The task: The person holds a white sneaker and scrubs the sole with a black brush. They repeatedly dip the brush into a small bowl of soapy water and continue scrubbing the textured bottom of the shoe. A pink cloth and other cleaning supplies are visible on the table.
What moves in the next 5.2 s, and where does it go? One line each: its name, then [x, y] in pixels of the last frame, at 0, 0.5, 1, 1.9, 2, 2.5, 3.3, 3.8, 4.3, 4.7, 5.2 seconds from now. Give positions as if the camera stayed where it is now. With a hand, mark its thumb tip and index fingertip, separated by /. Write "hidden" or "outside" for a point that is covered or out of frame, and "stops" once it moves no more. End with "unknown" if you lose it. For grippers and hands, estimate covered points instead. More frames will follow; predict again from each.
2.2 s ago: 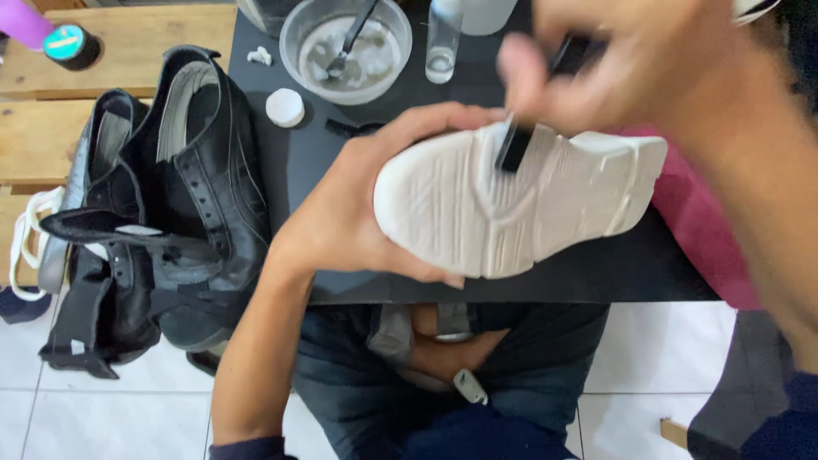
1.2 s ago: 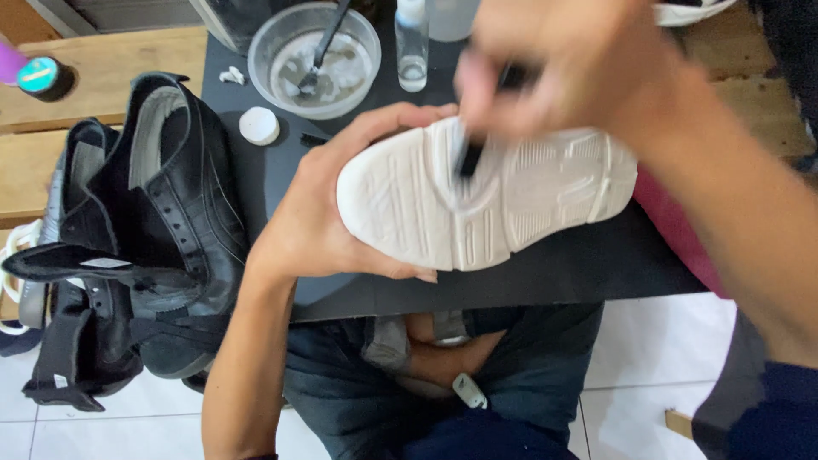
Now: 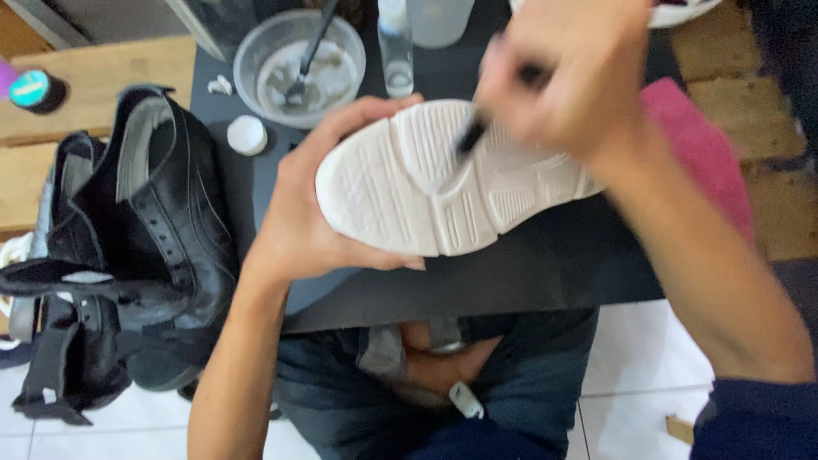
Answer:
white sneaker with black panels: [463, 176] [459, 161] [450, 168] [458, 177] [463, 174] [474, 169] [461, 154] [448, 150] stops
black scrubbing brush with pale bristles: [514, 92] [501, 123] [483, 137] [495, 210] [505, 197] [541, 216] [564, 182] [534, 169] [494, 172] [529, 111] [524, 128]
left hand: [422, 259]/[391, 101] [429, 258]/[394, 103] [425, 263]/[395, 108] [427, 265]/[394, 111] [434, 266]/[396, 115] [452, 281]/[377, 150] [441, 264]/[360, 138] [422, 250]/[359, 110] [406, 237]/[365, 93] stops
right hand: [493, 50]/[524, 84] [468, 94]/[515, 123] [452, 121]/[484, 134] [480, 161]/[522, 172] [487, 153]/[528, 172] [528, 176]/[555, 208] [538, 153]/[561, 191] [502, 146]/[535, 168] [458, 153]/[506, 144] [474, 129]/[527, 115] [475, 140]/[516, 130]

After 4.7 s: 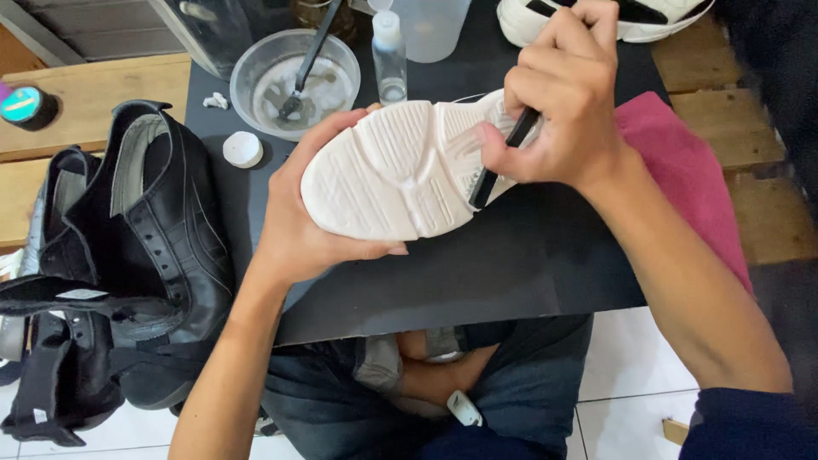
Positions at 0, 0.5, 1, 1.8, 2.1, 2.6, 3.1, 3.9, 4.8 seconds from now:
white sneaker with black panels: [438, 164] [441, 163] [439, 162] [446, 160] [445, 167] [451, 166] [449, 172] [447, 172] [443, 180]
black scrubbing brush with pale bristles: [520, 130] [516, 146] [525, 162] [499, 190] [498, 182] [493, 193] [504, 129] [496, 126] [476, 166]
left hand: [404, 252]/[363, 117] [406, 252]/[364, 118] [407, 252]/[364, 118] [416, 250]/[367, 118] [414, 249]/[366, 119] [417, 252]/[372, 123] [424, 260]/[377, 128] [427, 263]/[378, 130] [423, 268]/[375, 135]
right hand: [468, 148]/[518, 134] [469, 158]/[509, 148] [481, 161]/[536, 156] [465, 175]/[512, 178] [460, 162]/[512, 167] [464, 165]/[513, 168] [467, 115]/[510, 134] [454, 116]/[504, 127] [441, 142]/[496, 145]

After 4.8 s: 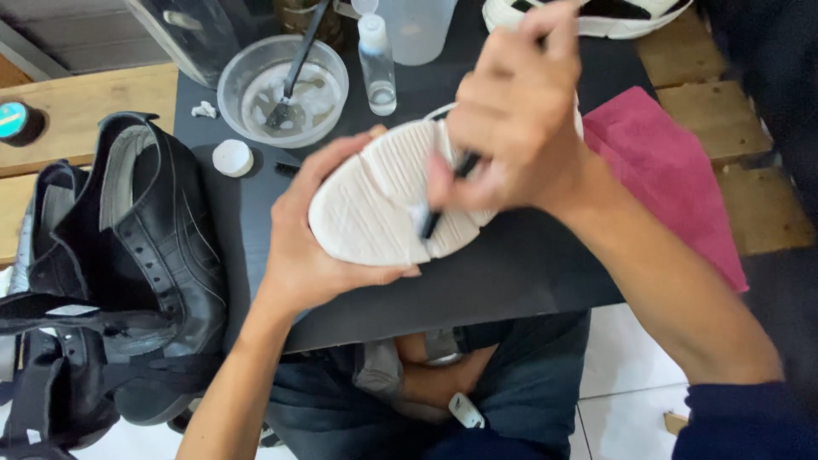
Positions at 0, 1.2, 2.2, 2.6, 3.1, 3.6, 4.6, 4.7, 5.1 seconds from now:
white sneaker with black panels: [432, 179] [433, 177] [425, 171] [439, 171] [448, 170] [438, 160] [441, 183] [439, 185] [445, 194]
black scrubbing brush with pale bristles: [465, 164] [469, 180] [487, 153] [510, 179] [510, 200] [533, 175] [499, 160] [501, 147] [482, 194]
left hand: [416, 269]/[362, 136] [411, 267]/[359, 135] [409, 257]/[352, 131] [419, 262]/[359, 135] [428, 263]/[359, 139] [430, 254]/[346, 139] [441, 277]/[362, 160] [442, 276]/[364, 158] [449, 288]/[374, 168]
right hand: [429, 140]/[484, 141] [452, 142]/[483, 148] [459, 132]/[496, 150] [483, 157]/[518, 174] [489, 171]/[522, 189] [505, 151]/[541, 175] [482, 143]/[505, 162] [477, 130]/[509, 150] [465, 152]/[496, 170]

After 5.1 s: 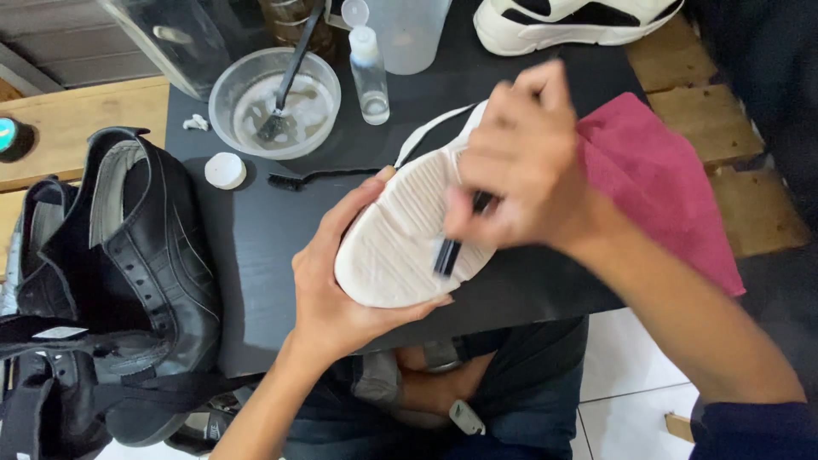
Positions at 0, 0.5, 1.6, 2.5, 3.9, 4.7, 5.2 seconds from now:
white sneaker with black panels: [441, 204] [442, 196] [444, 180] [454, 192] [454, 207] stops
black scrubbing brush with pale bristles: [478, 203] [481, 236] [426, 276] [457, 263] [517, 133] [468, 202] [506, 160]
left hand: [446, 299]/[369, 180] [449, 294]/[373, 178] [462, 294]/[400, 193] [459, 296]/[398, 212] [453, 315]/[376, 242] [455, 320]/[380, 253] [461, 323]/[385, 258]
right hand: [460, 162]/[491, 179] [466, 195]/[497, 203] [411, 235]/[444, 230] [438, 224]/[474, 236] [504, 106]/[538, 131] [451, 159]/[486, 187] [485, 141]/[513, 178]

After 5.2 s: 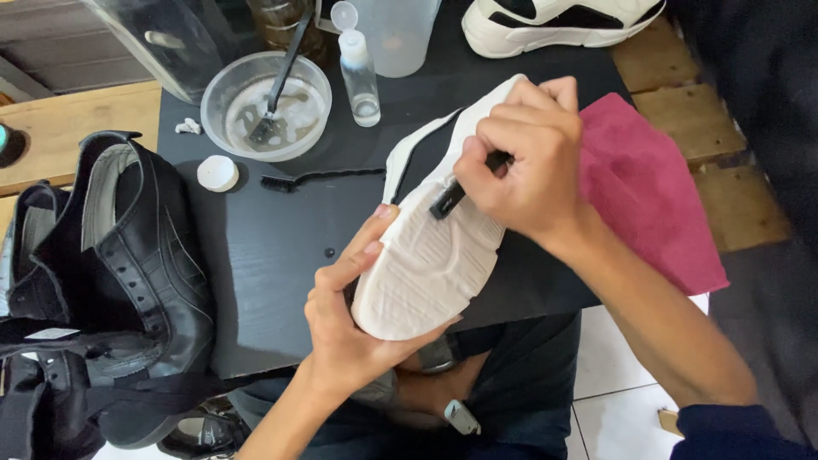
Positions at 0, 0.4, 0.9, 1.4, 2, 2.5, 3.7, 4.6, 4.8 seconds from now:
white sneaker with black panels: [441, 211] [447, 219] [448, 209] [442, 213] [436, 208] [432, 214] [431, 206] [418, 213] [412, 213]
black scrubbing brush with pale bristles: [492, 162] [487, 185] [478, 216] [479, 211] [474, 225] [471, 195] [465, 234] [453, 257] [455, 253]
left hand: [451, 323]/[376, 259] [459, 321]/[386, 263] [463, 322]/[386, 263] [453, 324]/[374, 264] [442, 330]/[364, 261] [447, 325]/[370, 262] [436, 327]/[356, 256] [426, 323]/[342, 254] [419, 329]/[327, 246]
right hand: [471, 144]/[499, 180] [472, 152]/[504, 195] [467, 175]/[490, 215] [466, 172]/[492, 210] [466, 186]/[487, 213] [449, 163]/[483, 194] [455, 192]/[479, 209] [438, 224]/[466, 236] [441, 214]/[469, 229]

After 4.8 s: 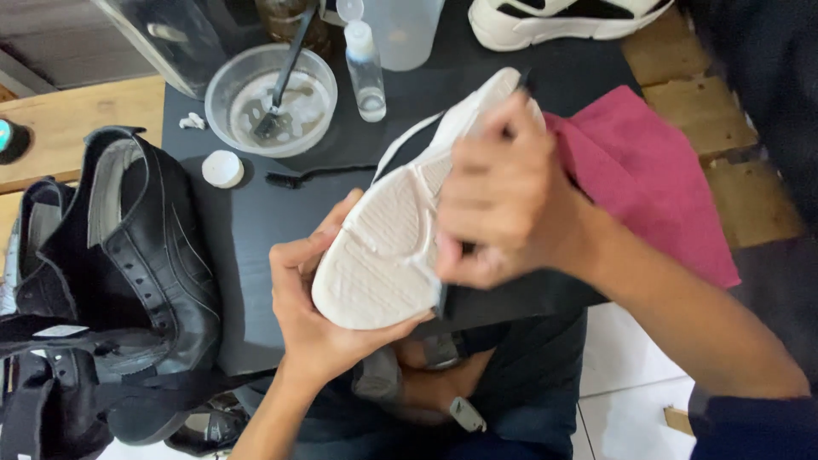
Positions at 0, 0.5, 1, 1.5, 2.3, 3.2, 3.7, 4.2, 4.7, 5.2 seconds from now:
white sneaker with black panels: [422, 207] [418, 202] [427, 201] [423, 203] [424, 211] [424, 219] [427, 223] [437, 218] [500, 221] [448, 295]
black scrubbing brush with pale bristles: [465, 248] [490, 235] [509, 243] [508, 235] [472, 222] [451, 222] [458, 204] [540, 192] [567, 172] [479, 265]
left hand: [428, 324]/[335, 240] [416, 318]/[316, 243] [420, 321]/[323, 250] [416, 321]/[318, 248] [420, 327]/[326, 251] [421, 337]/[344, 261] [419, 338]/[352, 264] [432, 340]/[344, 265] [534, 368]/[532, 355] [417, 384]/[265, 229]
right hand: [451, 207]/[480, 223] [473, 191]/[507, 218] [496, 198]/[528, 224] [496, 199]/[522, 219] [456, 183]/[482, 202] [440, 179]/[465, 188] [438, 169]/[465, 170] [575, 157]/[538, 191] [532, 201]/[531, 194] [494, 323]/[492, 236]

